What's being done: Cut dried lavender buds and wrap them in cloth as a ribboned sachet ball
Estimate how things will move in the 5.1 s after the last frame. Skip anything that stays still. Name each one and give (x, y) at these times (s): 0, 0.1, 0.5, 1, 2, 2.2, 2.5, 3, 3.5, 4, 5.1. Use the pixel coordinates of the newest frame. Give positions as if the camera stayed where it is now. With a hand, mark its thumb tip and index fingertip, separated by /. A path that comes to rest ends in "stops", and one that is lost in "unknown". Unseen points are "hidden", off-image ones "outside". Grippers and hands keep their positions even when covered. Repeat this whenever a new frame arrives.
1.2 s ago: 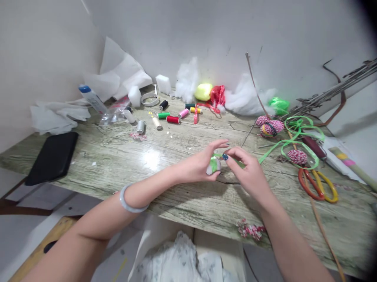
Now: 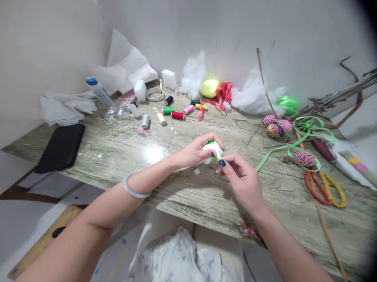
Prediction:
white cloth sachet ball: (212, 151) (213, 150) (215, 150) (212, 153) (217, 163) (217, 163) (215, 158) (215, 151) (220, 160) (219, 164) (213, 154)
long green ribbon: (276, 150) (275, 151) (271, 151) (270, 149) (276, 153) (277, 153) (274, 153) (272, 157) (269, 153) (273, 153) (273, 155)
left hand: (222, 152)/(221, 150) (216, 143)/(220, 146) (211, 127)/(216, 140) (218, 136)/(221, 143) (220, 171)/(239, 152) (220, 171)/(236, 149) (225, 177)/(231, 149) (213, 130)/(213, 142) (224, 152)/(230, 146) (223, 162)/(235, 153) (218, 136)/(224, 149)
right hand: (222, 164)/(219, 165) (216, 165)/(213, 169) (208, 164)/(205, 170) (214, 167)/(208, 167) (222, 158)/(220, 159) (224, 157)/(222, 160) (227, 161)/(223, 162) (213, 167)/(210, 168) (216, 167)/(213, 163) (223, 167)/(219, 164) (226, 160)/(220, 158)

